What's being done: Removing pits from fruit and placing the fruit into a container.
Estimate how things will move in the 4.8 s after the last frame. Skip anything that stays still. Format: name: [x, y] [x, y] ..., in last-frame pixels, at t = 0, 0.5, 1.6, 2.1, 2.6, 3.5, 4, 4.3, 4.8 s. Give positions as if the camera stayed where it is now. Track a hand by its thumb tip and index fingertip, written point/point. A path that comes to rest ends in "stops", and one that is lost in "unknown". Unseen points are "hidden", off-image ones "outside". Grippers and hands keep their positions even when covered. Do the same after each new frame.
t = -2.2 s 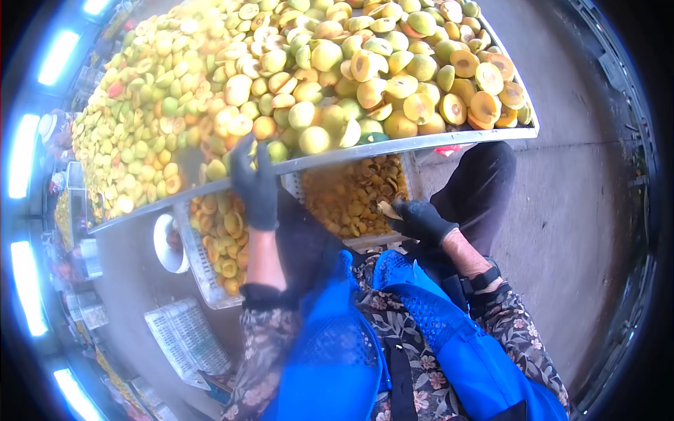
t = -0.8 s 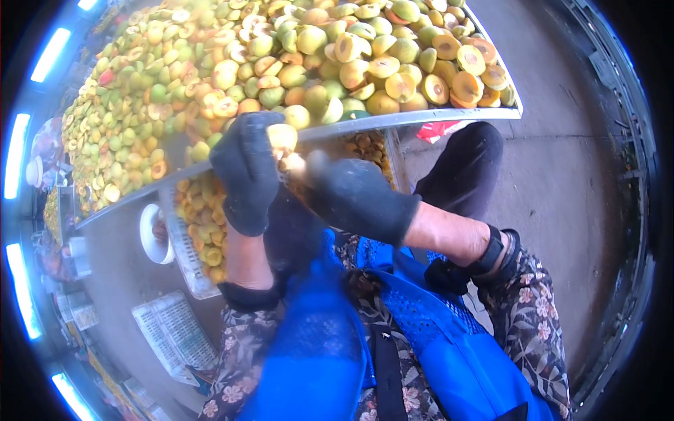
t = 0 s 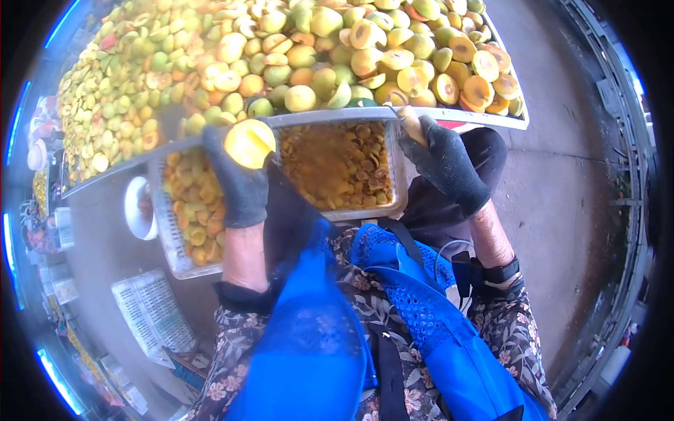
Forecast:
wooden-handled pitting knife: [411, 124] hidden hidden [334, 159] [314, 165] [364, 173] [361, 179] [365, 181] [375, 165]
yellow peach half: [250, 143] [248, 195] [262, 196] [314, 182] [268, 199] [218, 240] hidden hidden hidden
orange-fleshed peach half: hidden hidden hidden hidden hidden hidden [238, 78] [238, 78] [273, 60]
left hand: [277, 142]/[213, 121] [252, 192]/[242, 180] [247, 188]/[257, 179] [310, 169]/[304, 161] [261, 199]/[259, 193] [203, 238]/[203, 238] [197, 242]/[194, 247] [239, 127]/[233, 110] [275, 60]/[272, 48]
right hand: [409, 141]/[414, 137] [348, 199]/[353, 191] [352, 158]/[357, 148] [328, 179]/[331, 170] [315, 182]/[316, 177] [358, 183]/[363, 184] [356, 191]/[365, 189] [361, 195]/[366, 194] [375, 190]/[376, 176]

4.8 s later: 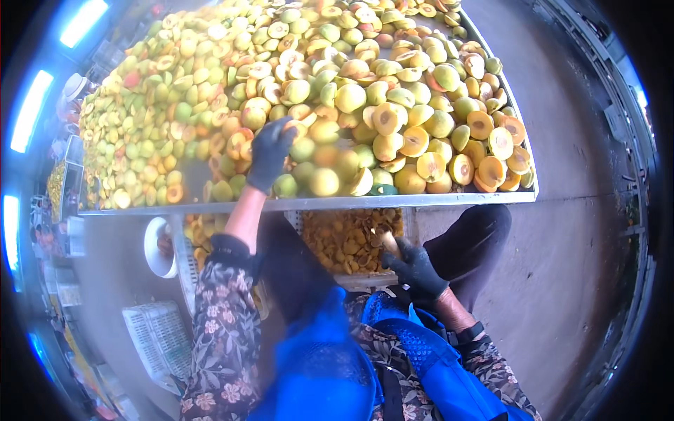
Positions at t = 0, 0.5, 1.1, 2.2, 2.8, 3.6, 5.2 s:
wooden-handled pitting knife: [389, 242] [336, 197] [322, 245] [383, 234] [401, 250] [384, 248] [324, 259]
orange-fleshed peach half: [295, 129] [307, 207] [299, 218] [288, 208] hidden hidden hidden
yellow-orange peach half: hidden hidden hidden hidden hidden [242, 136] [305, 249]
left hand: [297, 135]/[294, 120] [314, 200]/[302, 169] [306, 213]/[276, 168] [246, 209]/[273, 188] [190, 295]/[192, 289] [253, 154]/[257, 144] [244, 230]/[294, 189]
right hand: [387, 266]/[389, 251] [327, 222]/[336, 200] [331, 267]/[321, 239] [387, 244]/[394, 238] [398, 261]/[401, 252] [388, 262]/[391, 252] [327, 283]/[321, 264]

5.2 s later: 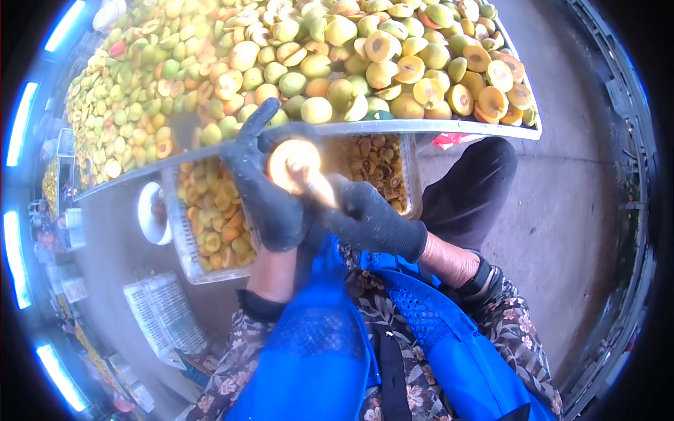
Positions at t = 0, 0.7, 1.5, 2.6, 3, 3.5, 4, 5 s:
wooden-handled pitting knife: [318, 187] [322, 179] [324, 170] [386, 189] [389, 182] [368, 143] [317, 155] [335, 163]
yellow-orange peach half: [294, 165] [303, 152] [284, 165] hidden hidden hidden hidden hidden
large pale yellow peach half: hidden hidden hidden hidden hidden [279, 90] [291, 131] [328, 135]
left hand: [225, 141]/[280, 105] [233, 112]/[307, 102] [245, 146]/[280, 125] [295, 85]/[283, 67] [336, 76]/[314, 53] [305, 89]/[274, 57] [284, 117]/[282, 95] [304, 90]/[339, 91]
right hand: [323, 214]/[315, 194] [330, 207]/[321, 190] [317, 191]/[322, 190] [384, 203]/[391, 190] [388, 194]/[395, 187] [367, 167]/[369, 140] [315, 190]/[319, 143] [335, 197]/[337, 182]

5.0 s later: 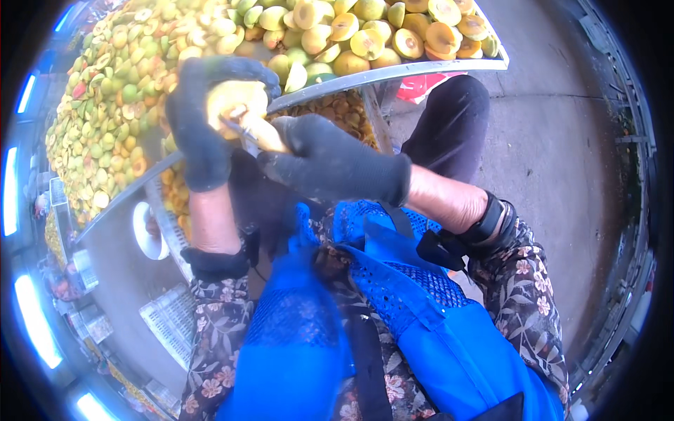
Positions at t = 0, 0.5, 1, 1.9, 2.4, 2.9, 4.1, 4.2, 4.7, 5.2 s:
wooden-handled pitting knife: [260, 133] [250, 139] [339, 144] [363, 167] [362, 157] [295, 118] [263, 133] [266, 134] [253, 138] [261, 145]
large pale yellow peach half: [236, 106] [222, 97] [214, 142] hidden hidden hidden hidden hidden hidden hidden
small yellow-orange peach half: hidden hidden hidden hidden hidden [200, 100] [236, 125] [244, 130] [228, 112] [223, 120]
left hand: [192, 75]/[243, 64] [185, 106]/[211, 61] [228, 130]/[209, 129] [192, 237]/[182, 236] [228, 90]/[220, 78] [213, 95]/[195, 70] [240, 113]/[239, 96] [240, 116]/[234, 96] [206, 99]/[227, 82] [156, 111]/[219, 89]
right hand: [266, 165]/[270, 151] [261, 169]/[264, 141] [347, 156]/[354, 145] [367, 182]/[376, 168] [366, 178]/[367, 165] [307, 140]/[298, 115] [281, 167]/[246, 121] [287, 164]/[256, 124] [258, 168]/[253, 169] [270, 173]/[266, 146]

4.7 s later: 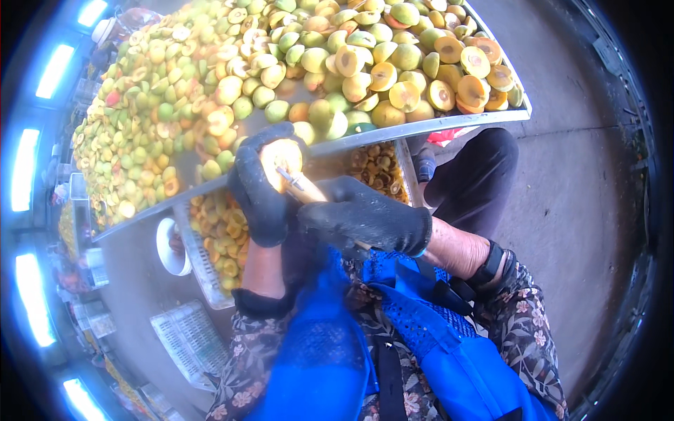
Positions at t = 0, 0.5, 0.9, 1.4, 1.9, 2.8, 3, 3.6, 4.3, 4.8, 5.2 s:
wooden-handled pitting knife: [302, 188] [310, 196] [311, 202] [312, 199] [373, 193] [401, 197] [398, 205] [353, 161] [293, 171] [301, 179] [314, 185]
small yellow-orange peach half: [281, 162] [279, 173] [278, 180] [282, 176] [244, 209] hidden hidden hidden hidden hidden hidden
green-skinned peach half: [277, 111] [277, 111] [277, 111] [277, 111] [277, 111] [277, 111] [277, 111] [253, 131] [264, 152] [276, 154] [281, 162]
left hand: [262, 148]/[280, 130] [213, 154]/[275, 141] [207, 175]/[272, 150] [250, 156]/[276, 152] [239, 202]/[235, 187] [219, 216]/[208, 208] [270, 123]/[261, 110] [268, 128]/[247, 106] [247, 150]/[256, 125] [253, 147]/[267, 127] [213, 134]/[281, 124]
right hand: [308, 219]/[299, 217] [318, 224]/[315, 198] [315, 231]/[316, 213] [322, 225]/[307, 201] [380, 203]/[384, 191] [410, 207]/[407, 191] [407, 216]/[402, 199] [362, 183]/[360, 166] [311, 203]/[290, 160] [315, 210]/[321, 189] [320, 217]/[328, 199]

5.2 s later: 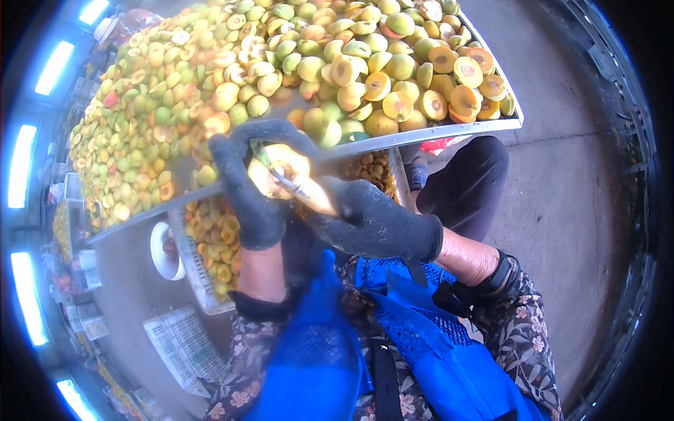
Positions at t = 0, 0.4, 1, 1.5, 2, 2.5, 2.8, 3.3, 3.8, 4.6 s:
wooden-handled pitting knife: [309, 194] [305, 198] [318, 196] [369, 197] [387, 210] [388, 209] [377, 194] [384, 195] [335, 126] [310, 173]
pale orange peach half: hidden hidden hidden hidden hidden hidden hidden hidden [281, 143] [278, 161]
left hand: [212, 142]/[278, 134] [214, 135]/[285, 133] [258, 163]/[287, 134] [223, 160]/[263, 136] [221, 139]/[209, 126] [226, 110]/[217, 101] [244, 117]/[236, 108] [272, 132]/[260, 112] [290, 153]/[278, 113] [259, 156]/[275, 134]
right hand: [314, 224]/[322, 207] [319, 230]/[317, 207] [330, 208]/[320, 188] [383, 208]/[373, 194] [397, 223]/[399, 211] [395, 222]/[400, 212] [382, 214]/[388, 200] [393, 216]/[394, 203] [325, 145]/[329, 145] [318, 204]/[308, 160]

